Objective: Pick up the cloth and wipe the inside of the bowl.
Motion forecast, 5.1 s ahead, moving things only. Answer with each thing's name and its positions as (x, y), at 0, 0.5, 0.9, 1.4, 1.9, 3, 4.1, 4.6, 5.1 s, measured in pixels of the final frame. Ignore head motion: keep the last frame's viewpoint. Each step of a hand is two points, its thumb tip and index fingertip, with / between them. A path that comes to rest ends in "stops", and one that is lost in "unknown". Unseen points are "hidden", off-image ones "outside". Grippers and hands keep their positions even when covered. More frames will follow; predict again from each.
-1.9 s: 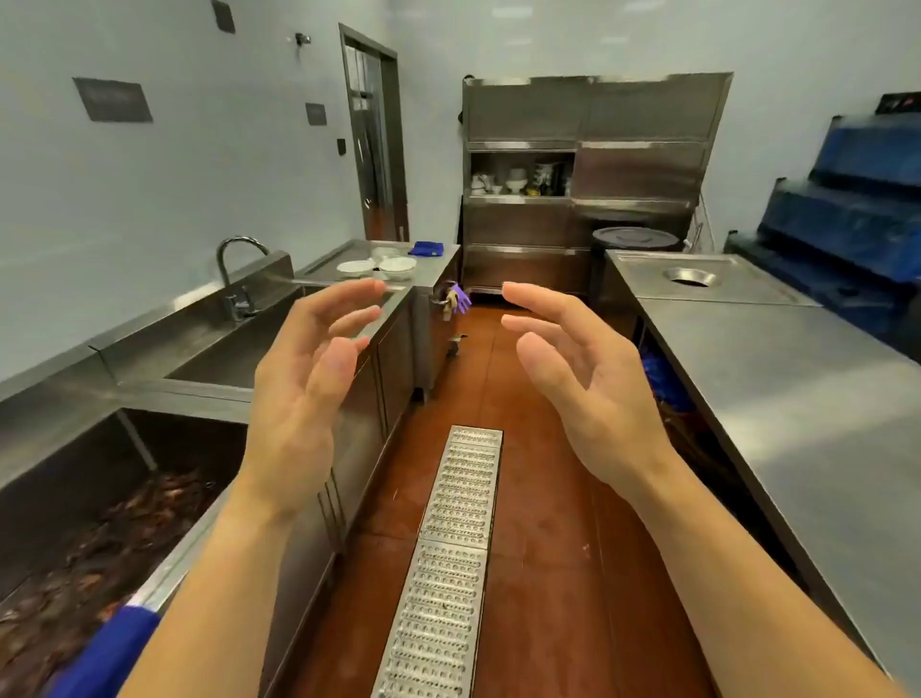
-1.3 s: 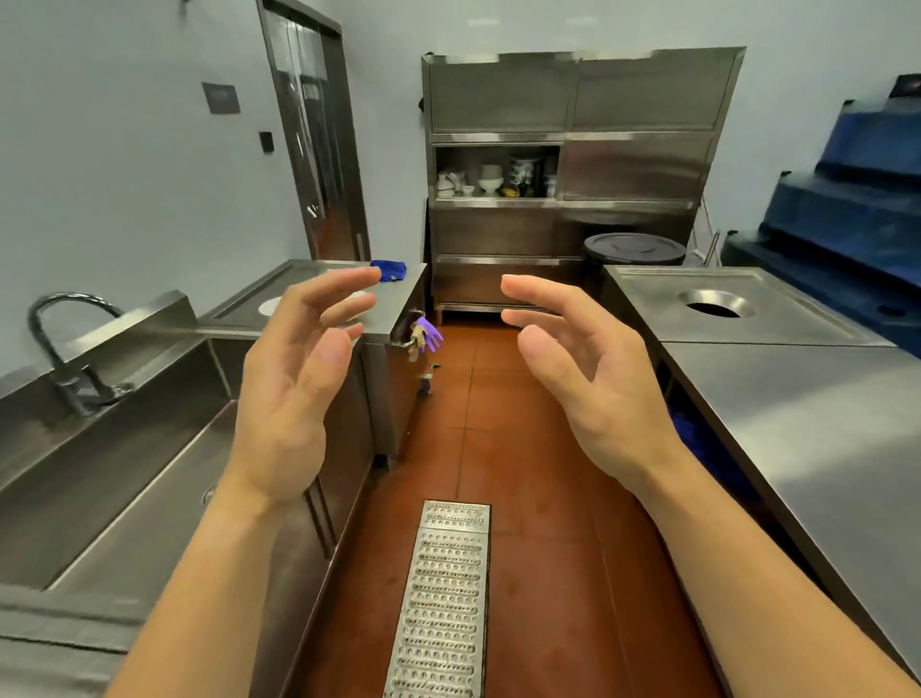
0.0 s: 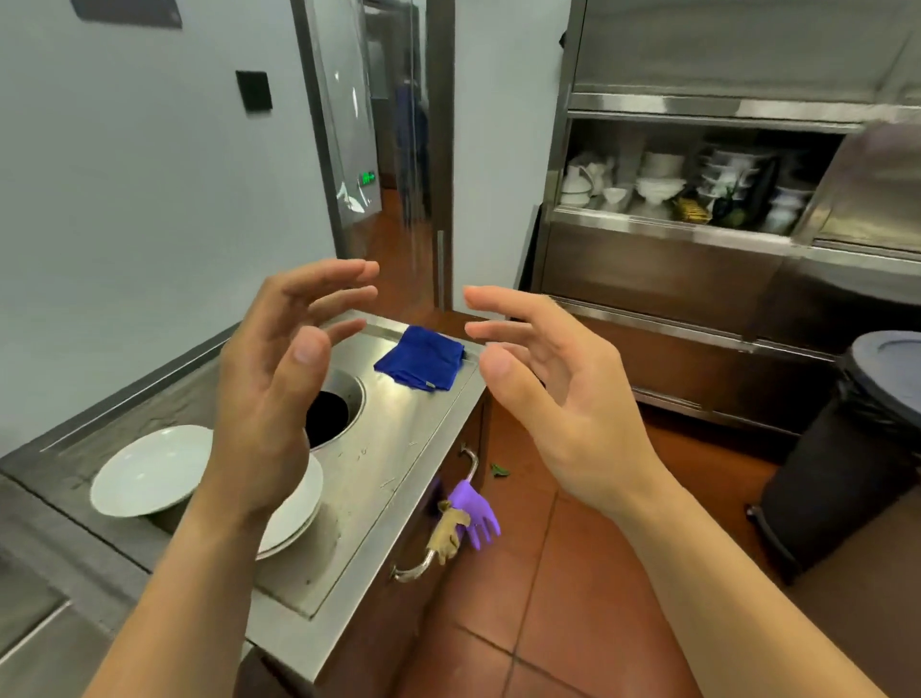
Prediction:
blue cloth: (422, 358) (422, 358) (422, 358) (421, 355) (355, 306) (252, 404) (182, 336) (191, 367) (173, 385)
white bowl: (281, 501) (281, 501) (281, 501) (281, 501) (281, 501) (281, 501) (164, 391) (180, 376) (142, 377)
left hand: (315, 306)/(355, 255) (400, 207)/(399, 205) (388, 245)/(389, 246) (379, 248)/(375, 256) (319, 258)/(310, 262) (220, 524)/(191, 524) (169, 433)/(108, 416) (133, 406)/(134, 408) (73, 419)/(110, 406)
right hand: (481, 342)/(469, 288) (443, 223)/(429, 217) (418, 272)/(415, 265) (434, 346)/(433, 337) (355, 289)/(341, 297) (251, 394)/(240, 389) (193, 330)/(179, 313) (165, 404)/(142, 386) (184, 419)/(162, 416)

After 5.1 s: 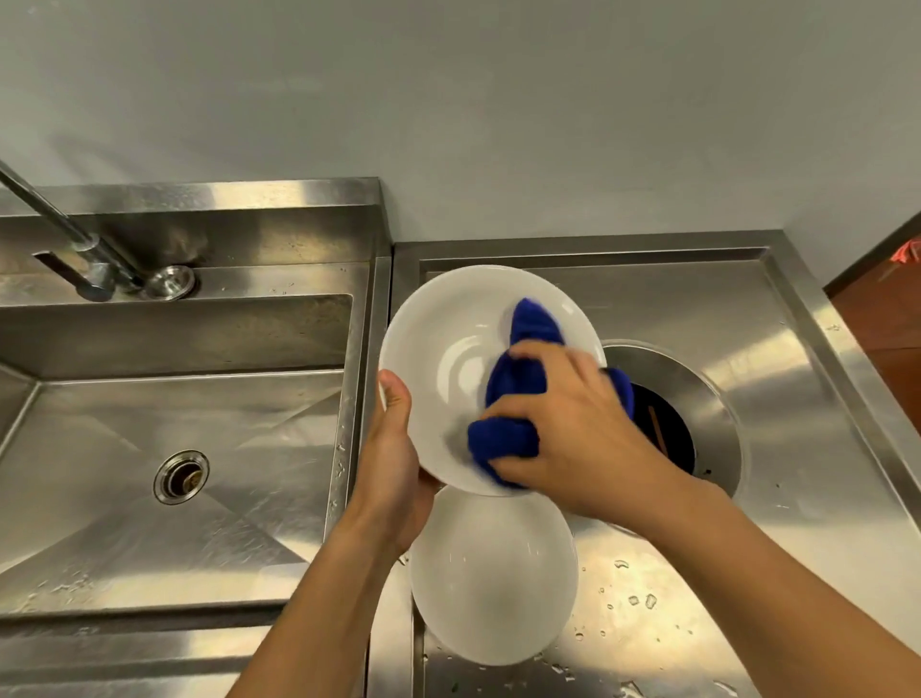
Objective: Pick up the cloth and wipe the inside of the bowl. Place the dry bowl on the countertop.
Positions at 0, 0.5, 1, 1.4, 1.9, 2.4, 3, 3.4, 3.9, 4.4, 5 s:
blue cloth: (521, 391) (467, 422) (474, 369) (541, 457) (525, 490) (495, 408) (639, 404) (728, 455) (766, 493) (756, 515) (738, 538)
white bowl: (489, 379) (505, 394) (529, 428) (499, 428) (546, 430) (546, 435) (558, 456) (696, 542) (759, 618) (688, 589) (683, 590)
left hand: (389, 371)/(445, 355) (384, 377)/(467, 373) (416, 405)/(479, 391) (389, 393)/(448, 379) (424, 395)/(488, 391) (424, 394)/(480, 387) (451, 419)/(471, 385) (578, 494)/(593, 466) (655, 579)/(662, 557) (608, 554)/(598, 537) (611, 570)/(595, 560)
right hand: (489, 464)/(476, 424) (442, 387)/(439, 384) (471, 351)/(485, 329) (516, 460)/(515, 423) (509, 496)/(509, 460) (476, 410)/(490, 377) (612, 415)/(635, 389) (728, 402)/(762, 402) (768, 446)/(788, 438) (750, 470)/(773, 466) (727, 493)/(750, 490)

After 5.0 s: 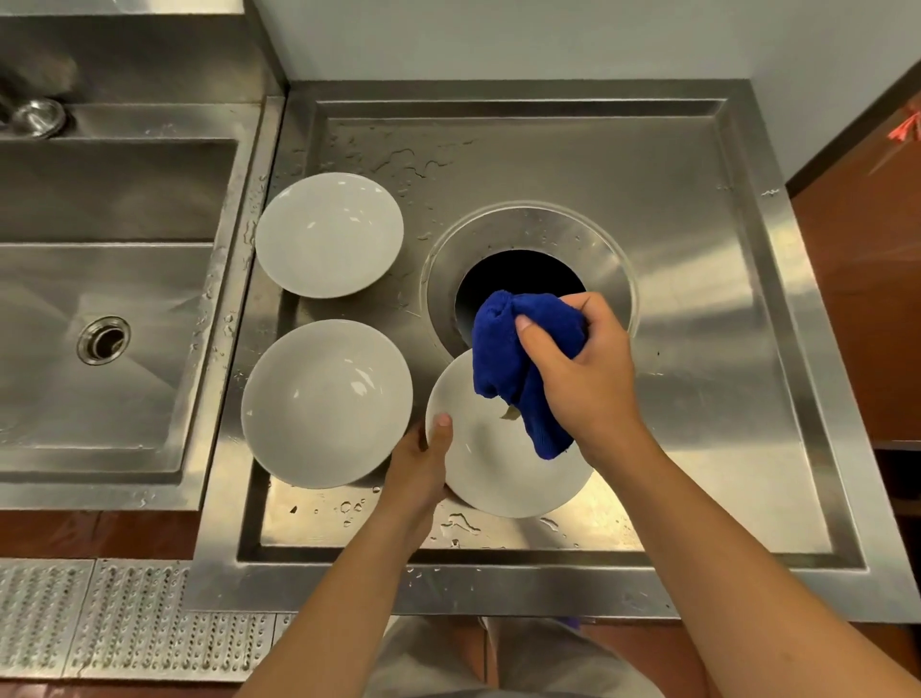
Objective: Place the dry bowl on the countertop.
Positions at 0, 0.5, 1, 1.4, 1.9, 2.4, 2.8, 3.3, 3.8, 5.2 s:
blue cloth: (524, 360) (339, 294) (304, 285) (258, 189) (303, 220) (275, 231) (190, 296) (295, 287) (338, 287) (362, 112)
white bowl: (511, 432) (491, 416) stops
white bowl: (327, 403) (327, 403) (314, 395) (205, 241) (143, 160) (133, 171) (168, 200) (271, 380) (320, 384) (320, 371)
white bowl: (330, 235) (330, 235) (330, 235) (330, 235) (330, 235) (330, 235) (330, 235) (330, 235) (330, 235) (333, 177)
left hand: (443, 412)/(443, 408) (260, 376)/(234, 355) (279, 355)/(286, 338) (170, 236)/(189, 209) (76, 162)/(163, 157) (56, 169)/(160, 167) (85, 201)/(179, 202) (215, 358)/(244, 348) (273, 348)/(293, 338) (297, 228)/(285, 179)
right hand: (521, 314)/(543, 309) (331, 246)/(351, 236) (307, 243)/(321, 234) (237, 194)/(244, 162) (288, 239)/(283, 196) (250, 246)/(246, 204) (168, 303)/(161, 253) (287, 246)/(298, 230) (339, 244)/(353, 233) (361, 63)/(381, 48)

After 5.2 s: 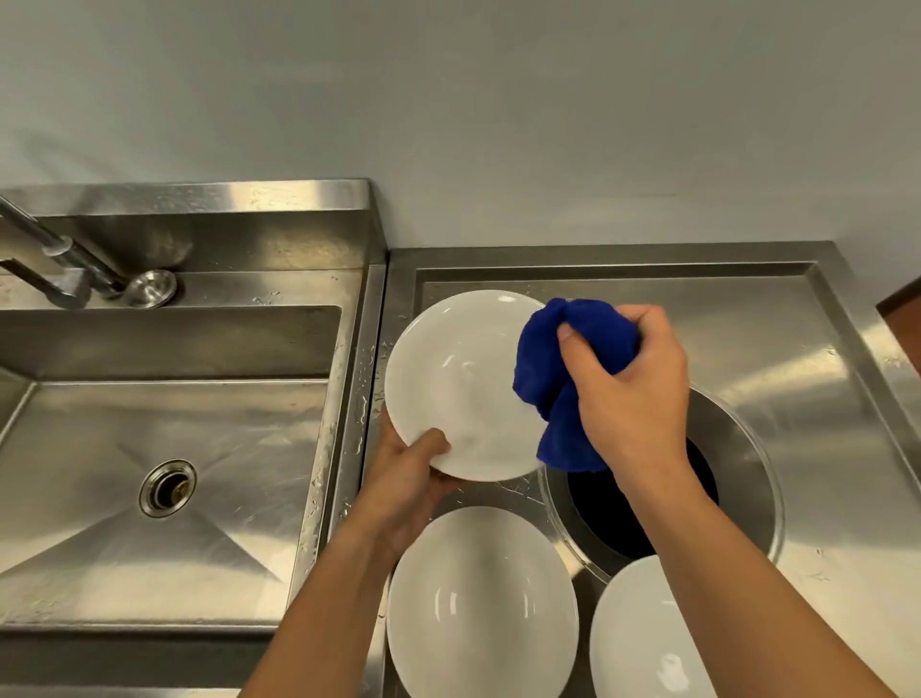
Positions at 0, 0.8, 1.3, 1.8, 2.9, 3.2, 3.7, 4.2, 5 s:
blue cloth: (567, 374) (551, 353) (497, 459) (432, 413) (527, 361) (430, 439) (576, 440) (573, 447) (614, 364)
white bowl: (478, 384) (495, 396) (472, 412) (477, 408) (470, 427) (469, 430) (453, 404) (468, 425) (469, 427)
left hand: (449, 447)/(429, 388) (388, 381)/(452, 358) (356, 389)/(438, 381) (362, 381)/(446, 370) (359, 393)/(437, 380) (342, 394)/(428, 392) (351, 388)/(393, 370) (410, 417)/(420, 411) (426, 444)/(426, 438)
right hand: (564, 326)/(595, 321) (522, 383)/(514, 344) (464, 474)/(456, 439) (385, 382)/(388, 352) (493, 375)/(492, 334) (380, 427)/(380, 391) (539, 385)/(547, 357) (579, 398)/(584, 382) (631, 317)/(629, 312)

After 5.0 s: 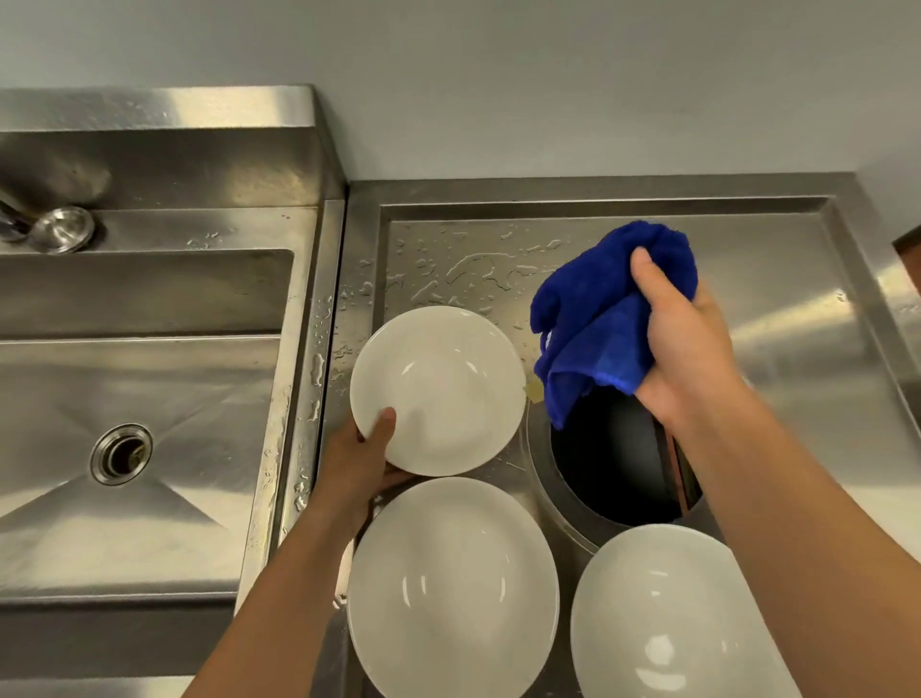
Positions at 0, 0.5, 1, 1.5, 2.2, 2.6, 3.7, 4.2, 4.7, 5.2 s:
blue cloth: (607, 314) (553, 280) (524, 302) (509, 293) (518, 304) stops
white bowl: (453, 590) (453, 590) (453, 590) (453, 590) (453, 590) (453, 590) hidden (486, 577) (675, 648) hidden
white bowl: (437, 390) (443, 391) (432, 394) (435, 391) (432, 370) (445, 491) (457, 574) (488, 580) (691, 654) (681, 647)
left hand: (390, 409)/(392, 400) (389, 439)/(394, 423) (376, 426)/(380, 402) (381, 418)/(380, 394) (353, 385)/(346, 341) (335, 489)/(342, 462) (369, 588)/(359, 554) (367, 575)/(364, 542) (598, 645)/(593, 614) (605, 645)/(573, 605)
right hand: (632, 256)/(630, 251) (562, 250)/(573, 251) (530, 283)/(548, 269) (500, 289)/(532, 269) (518, 348)/(502, 326) (547, 484)/(534, 450) (538, 583)/(548, 558) (612, 611)/(626, 585) outside/(832, 659) (806, 683)/(800, 641)

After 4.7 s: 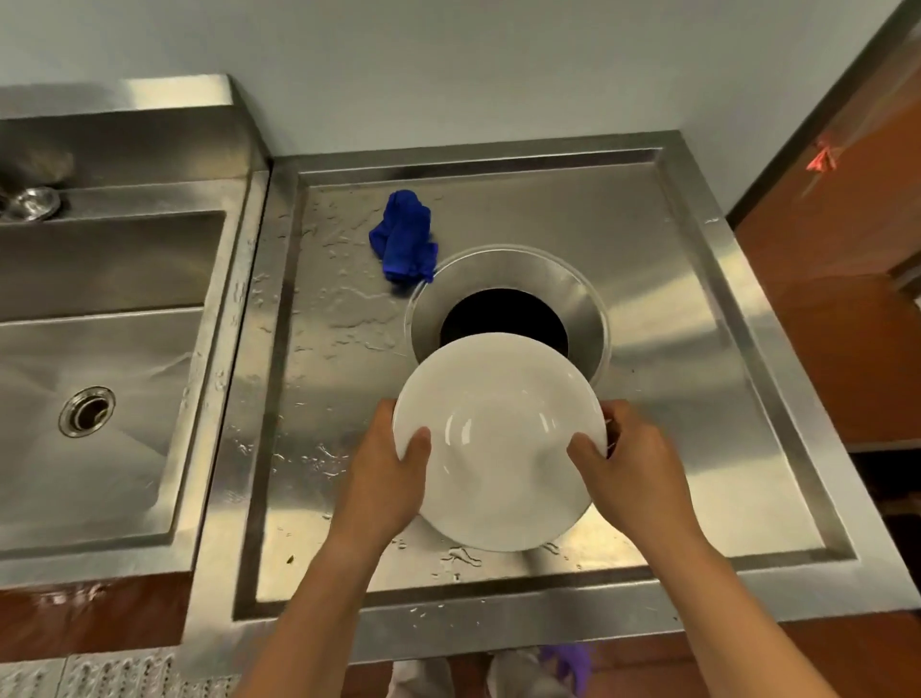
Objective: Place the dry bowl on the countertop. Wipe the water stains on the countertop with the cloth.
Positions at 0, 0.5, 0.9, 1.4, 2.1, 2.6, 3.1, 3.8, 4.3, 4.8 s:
blue cloth: (404, 239) (404, 239) (404, 239) (404, 239) (394, 239) (365, 276) (339, 313) (295, 325) (357, 351) (379, 244)
white bowl: (499, 440) (511, 457) (511, 458) (526, 456) (526, 456) (526, 456) (526, 456) (526, 456) (526, 456) hidden
left hand: (419, 425)/(414, 402) (440, 444)/(422, 426) (443, 448)/(420, 420) (439, 428)/(418, 416) (238, 296)/(252, 289) (278, 286)/(284, 276) (292, 321)/(287, 300) (264, 311)/(245, 282) (275, 311)/(277, 296) (274, 266)/(276, 252)
right hand: (578, 438)/(582, 416) (581, 451)/(585, 429) (576, 454)/(583, 433) (544, 360)/(569, 320) (383, 222)/(410, 215) (365, 249)/(377, 244) (343, 278)/(352, 279) (307, 290)/(301, 280) (321, 369)/(323, 343) (354, 259)/(357, 235)

